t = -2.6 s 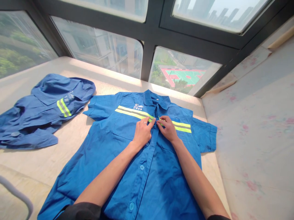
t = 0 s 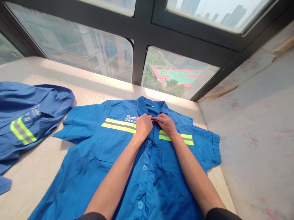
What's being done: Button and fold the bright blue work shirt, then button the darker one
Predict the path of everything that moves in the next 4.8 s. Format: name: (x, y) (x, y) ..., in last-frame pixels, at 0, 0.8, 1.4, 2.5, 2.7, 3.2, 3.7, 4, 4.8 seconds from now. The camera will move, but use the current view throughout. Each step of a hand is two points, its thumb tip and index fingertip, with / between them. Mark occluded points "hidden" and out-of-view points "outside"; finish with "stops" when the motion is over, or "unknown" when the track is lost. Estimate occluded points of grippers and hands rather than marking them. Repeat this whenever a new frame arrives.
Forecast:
left hand: (152, 119)/(152, 119) (152, 118)/(153, 118) (151, 121)/(154, 120) (149, 121)/(154, 120) (149, 122)/(153, 120) (150, 121)/(154, 120) (150, 119)/(152, 120) (148, 119)/(150, 119) (146, 117)/(148, 117)

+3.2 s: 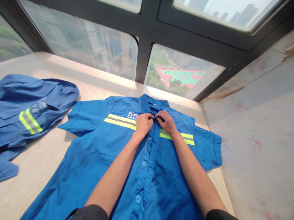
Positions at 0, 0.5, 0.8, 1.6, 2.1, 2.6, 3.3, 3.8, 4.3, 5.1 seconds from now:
bright blue work shirt: (143, 171) (144, 171) (144, 172) (142, 171) (142, 170) (142, 172) (135, 188) (138, 194) (143, 180) (141, 196)
left hand: (151, 119)/(155, 118) (151, 117)/(153, 118) (149, 116)/(151, 117) (147, 115)/(150, 115) (150, 118)/(151, 114) (162, 143)/(157, 128) (152, 166)/(149, 146) (153, 157)/(149, 140) (154, 146)/(150, 131) (145, 213)/(146, 169)
right hand: (158, 118)/(155, 117) (158, 118)/(154, 119) (154, 119)/(151, 118) (154, 121)/(151, 114) (153, 119)/(150, 113) (152, 117)/(150, 111) (158, 117)/(156, 111) (153, 148)/(155, 137) (158, 147)/(161, 134) (159, 145)/(163, 133)

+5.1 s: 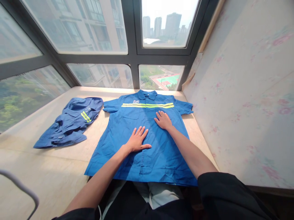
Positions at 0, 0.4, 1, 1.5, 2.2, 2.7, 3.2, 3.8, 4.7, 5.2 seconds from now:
bright blue work shirt: (144, 130) (142, 130) (142, 130) (142, 130) (142, 130) (140, 123) (140, 123) (141, 123) (142, 121) (140, 123)
left hand: (151, 147)/(148, 130) (150, 158)/(146, 134) (149, 153)/(146, 134) (153, 147)/(147, 137) (163, 117)/(160, 113) (172, 115)/(168, 108) (170, 114)/(166, 109) (172, 109)/(169, 104) (173, 110)/(171, 106) (157, 95)/(160, 100)
right hand: (155, 119)/(156, 113) (155, 119)/(156, 113) (155, 119)/(156, 113) (154, 120)/(156, 114) (169, 117)/(168, 113) (188, 113)/(192, 112) (186, 107)/(186, 110) unknown

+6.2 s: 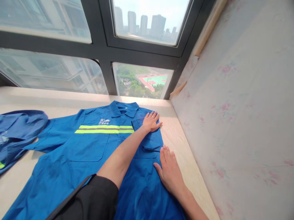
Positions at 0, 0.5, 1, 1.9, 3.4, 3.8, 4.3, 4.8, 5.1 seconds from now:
bright blue work shirt: (113, 166) (112, 169) (111, 169) (109, 179) (115, 177) (118, 175) (119, 171) (118, 169) (114, 169)
left hand: (162, 123)/(159, 115) (157, 120)/(156, 121) (157, 125)/(155, 124) (155, 152)/(148, 135) (82, 158)/(76, 147) (78, 162)/(74, 150) stops
right hand: (154, 164)/(159, 149) (164, 165)/(164, 156) (164, 161)/(167, 151) (157, 158)/(159, 144) (156, 155)/(156, 143) (140, 152)/(140, 140) (69, 145)/(71, 137) (59, 139)/(70, 133) (17, 152)/(27, 140)

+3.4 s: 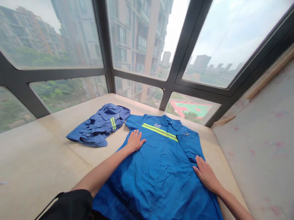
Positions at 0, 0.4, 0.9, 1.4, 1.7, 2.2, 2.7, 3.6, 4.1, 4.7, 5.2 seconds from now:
bright blue work shirt: (160, 164) (162, 163) (162, 162) (162, 159) (162, 155) (162, 156) (162, 157) (162, 157) (162, 156) stops
right hand: (193, 167)/(194, 158) (182, 155)/(182, 147) (138, 130)/(138, 127) (135, 125)/(138, 124) (123, 123)/(125, 119) (138, 123)/(137, 120) (121, 129)/(126, 124) (140, 129)/(142, 131) (146, 131)/(146, 133) (144, 121)/(145, 117) (144, 122)/(147, 117)

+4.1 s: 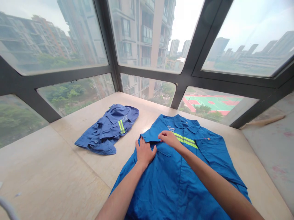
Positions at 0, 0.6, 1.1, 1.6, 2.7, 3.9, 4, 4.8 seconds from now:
bright blue work shirt: (181, 169) (181, 165) (180, 164) (180, 165) (192, 176) stops
left hand: (155, 145)/(149, 138) (156, 145)/(153, 138) (154, 145)/(152, 139) (153, 144)/(148, 138) (153, 144)/(148, 136) (162, 140)/(155, 133) (162, 141)/(156, 134) outside/(206, 218)
right hand: (159, 136)/(158, 138) (155, 123)/(156, 118) (154, 123)/(157, 117) (157, 121)/(161, 117) (165, 152)/(164, 142) (200, 156)/(195, 147) (201, 156)/(197, 148) outside/(205, 198)

